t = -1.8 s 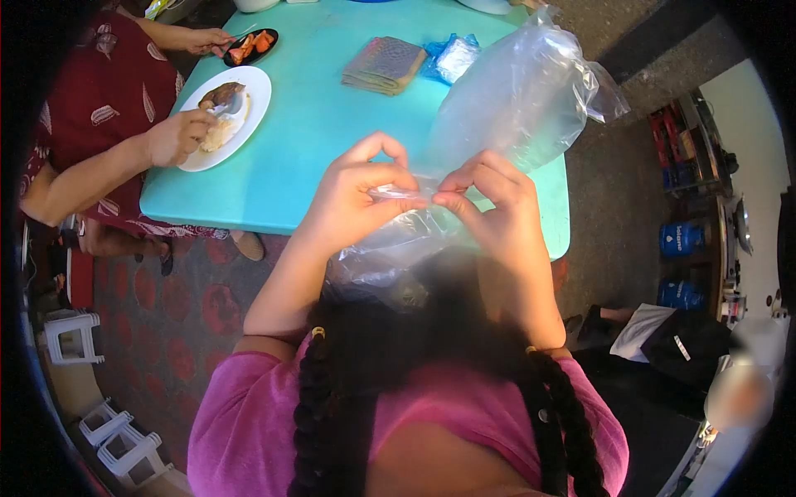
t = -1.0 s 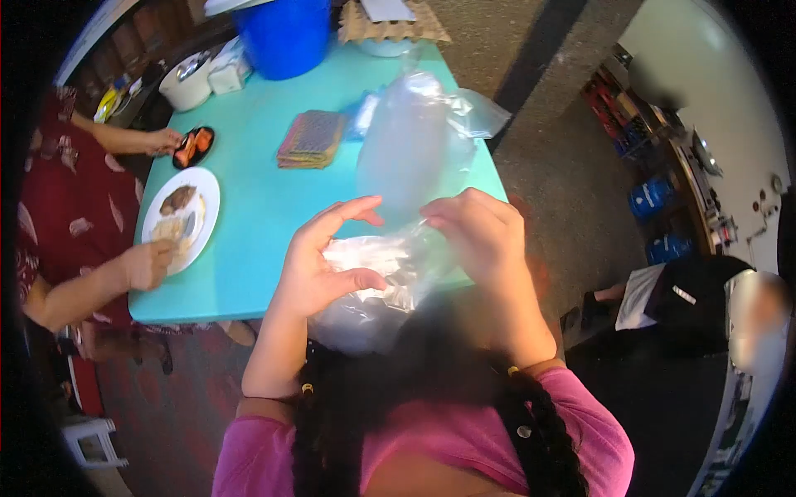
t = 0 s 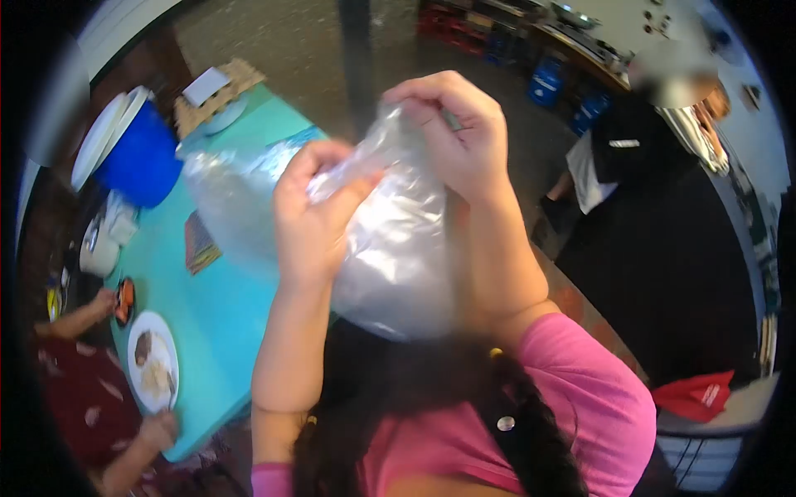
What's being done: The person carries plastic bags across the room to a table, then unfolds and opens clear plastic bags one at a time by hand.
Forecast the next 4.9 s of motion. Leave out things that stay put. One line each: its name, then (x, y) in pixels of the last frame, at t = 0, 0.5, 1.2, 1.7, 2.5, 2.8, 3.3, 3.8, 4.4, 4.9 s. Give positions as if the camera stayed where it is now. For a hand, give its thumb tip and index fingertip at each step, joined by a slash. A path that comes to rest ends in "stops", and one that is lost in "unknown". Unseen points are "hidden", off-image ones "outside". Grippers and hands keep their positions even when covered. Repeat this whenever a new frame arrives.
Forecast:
bundle of flat clear plastic bags: (388, 255) (292, 301) (321, 368) (256, 346) (249, 291) (327, 330) (377, 337) (364, 374) (328, 428) (333, 387)
clear plastic bag: (404, 186) (275, 245) (296, 271) (249, 266) (197, 159) (275, 211) (317, 211) (326, 164) stops
left hand: (367, 179)/(358, 159) (238, 222)/(228, 215) (230, 294)/(292, 250) (210, 257)/(255, 226) (162, 191)/(204, 182) (259, 266)/(285, 259) (327, 290)/(320, 271) (256, 374)/(254, 346) (338, 435)/(225, 386) (307, 340)/(300, 337)
right hand: (411, 101)/(398, 93) (254, 189)/(252, 172) (288, 80)/(277, 77) (319, 194)/(294, 218) (270, 150)/(270, 149) (325, 230)/(320, 230) (378, 238)/(374, 244) (476, 245)/(478, 235) (306, 390)/(293, 380) (302, 334)/(302, 326)

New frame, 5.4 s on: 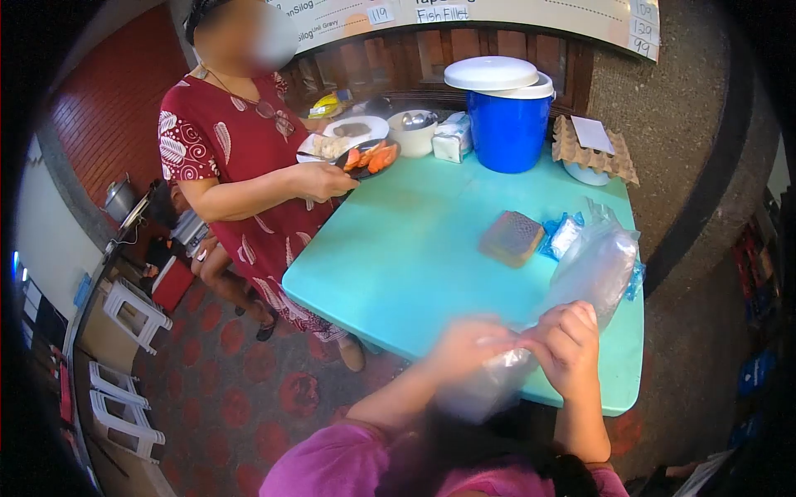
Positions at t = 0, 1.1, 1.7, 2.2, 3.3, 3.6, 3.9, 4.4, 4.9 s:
bundle of flat clear plastic bags: (485, 379) (526, 343) (571, 288) (603, 215) (542, 194) (518, 182) (498, 172) (501, 159) (503, 156)
clear plastic bag: hidden hidden (625, 212) (650, 152) (574, 138) (585, 139) stops
left hand: (512, 341)/(512, 336) (540, 330)/(536, 326) (568, 250)/(569, 257) (584, 185)/(591, 202) (540, 166)/(544, 171) (529, 160)/(531, 165) (499, 145)/(504, 144) (508, 131)/(509, 134) (505, 132)/(505, 136)
right hand: (523, 341)/(536, 332) (554, 306)/(569, 301) (634, 231)/(621, 221) (654, 200)/(655, 210) (582, 181)/(579, 180) (607, 183)/(610, 177) (598, 259)/(597, 260) (611, 236)/(613, 239) (587, 218)/(588, 223)

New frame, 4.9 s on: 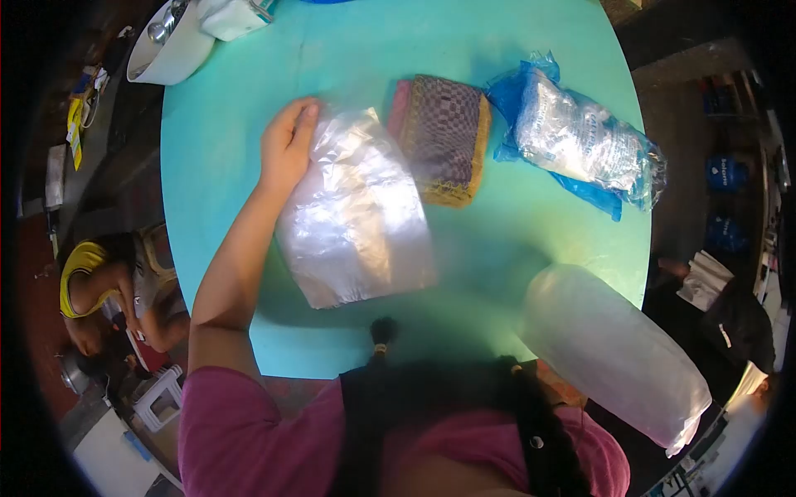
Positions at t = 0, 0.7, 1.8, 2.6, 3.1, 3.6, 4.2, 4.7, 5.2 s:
bundle of flat clear plastic bags: (354, 211) (382, 267) (508, 485) (538, 457) (523, 460) (509, 478) (512, 470) (518, 411) (508, 406)
clear plastic bag: hidden hidden hidden (589, 440) (554, 456) (532, 478) (585, 459) (629, 334) (615, 327)
left hand: (312, 106)/(316, 101) (328, 184)/(321, 174) (528, 473)/(510, 480) (549, 452)/(550, 444) (544, 450)/(555, 441) (506, 479)/(524, 467) outside/(548, 473) (574, 385)/(597, 364) (530, 395)/(547, 346)
right hand: (562, 247)/(562, 242) (574, 308)/(578, 299) (539, 474)/(543, 485) (650, 424)/(651, 428) (586, 459)/(609, 467) (563, 476)/(568, 472) (656, 481)/(655, 483) (641, 342)/(643, 328) (584, 345)/(587, 331)

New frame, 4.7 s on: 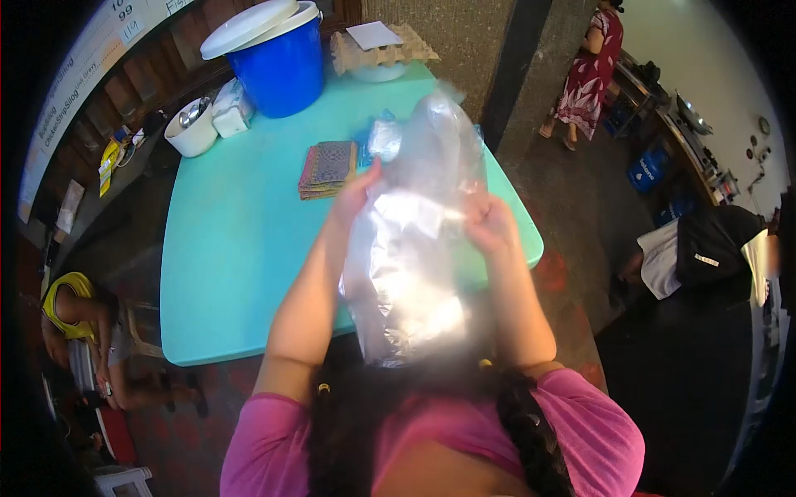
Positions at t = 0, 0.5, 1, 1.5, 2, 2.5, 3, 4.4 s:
bundle of flat clear plastic bags: (400, 280) (397, 291) (420, 302) (471, 333) (475, 345) (455, 324) (463, 327) (455, 305)
left hand: (372, 158)/(401, 165) (390, 238)/(396, 211) (395, 267)/(385, 263) (479, 314)/(471, 285) (466, 320)/(459, 308) (453, 294)/(450, 282) (455, 295)/(457, 280) (447, 271)/(421, 269)
right hand: (479, 183)/(472, 175) (448, 226)/(446, 218) (474, 276)/(476, 260) (494, 307)/(499, 298) (512, 314)/(518, 308) (543, 276)/(549, 260) (488, 294)/(493, 283) (475, 270)/(480, 260)

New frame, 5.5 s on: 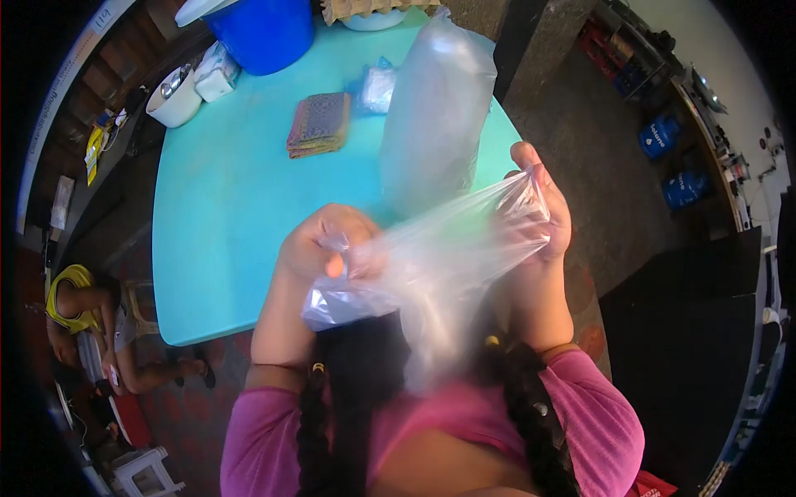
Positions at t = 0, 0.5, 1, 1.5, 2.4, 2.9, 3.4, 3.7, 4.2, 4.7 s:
bundle of flat clear plastic bags: (348, 298) (382, 187) (372, 266) (350, 265) (380, 294) (370, 273) (358, 262) (360, 288) (345, 279) (343, 283)
clear plastic bag: (454, 261) (453, 59) (426, 125) stops
clear plastic bag: hidden hidden hidden hidden (447, 284) (491, 239) (399, 248) (402, 260) (399, 255) (408, 249)
left hand: (316, 270)/(336, 274) (308, 80)/(347, 70) (357, 226)/(356, 208) (334, 196)/(327, 176) (377, 246)/(368, 234) (341, 213)/(344, 214) (359, 204)/(357, 200) (383, 236)/(376, 233) (378, 241)/(377, 229) (382, 259)/(375, 250)
right hand: (543, 166)/(527, 159) (506, 87)/(494, 66) (470, 181)/(465, 170) (473, 195)/(474, 186) (473, 252)/(482, 240) (527, 206)/(534, 201) (499, 213)/(502, 202) (390, 229)/(395, 183) (419, 205)/(415, 190) (425, 199)/(431, 179)

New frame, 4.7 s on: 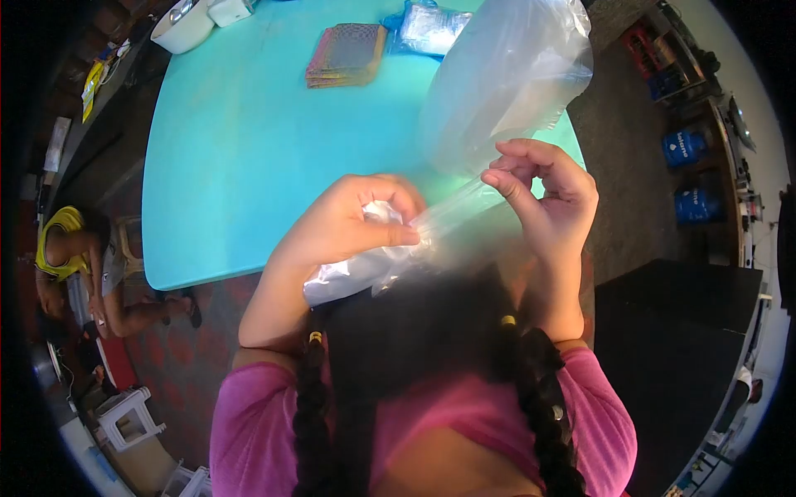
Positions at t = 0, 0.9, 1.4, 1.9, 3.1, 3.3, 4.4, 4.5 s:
bundle of flat clear plastic bags: (361, 261) (360, 275) (357, 262) (343, 301) (395, 225) (381, 222) (410, 277) (422, 286)
clear plastic bag: (454, 230) (407, 262) (437, 256) (493, 287) (548, 94) (547, 106) (589, 112) (589, 112)
left hand: (415, 235)/(408, 222) (411, 233)/(390, 223) (389, 209)/(360, 205) (349, 356)/(421, 315) (416, 134)/(423, 117) (368, 138)/(377, 126) (417, 232)/(409, 224) (433, 235)/(416, 227)
right hand: (488, 169)/(501, 145) (430, 244)/(416, 225) (525, 245)/(531, 225) (524, 154)/(530, 143) (506, 170)/(502, 163) (523, 183)/(525, 173) (466, 240)/(464, 221) (480, 249)/(480, 230)

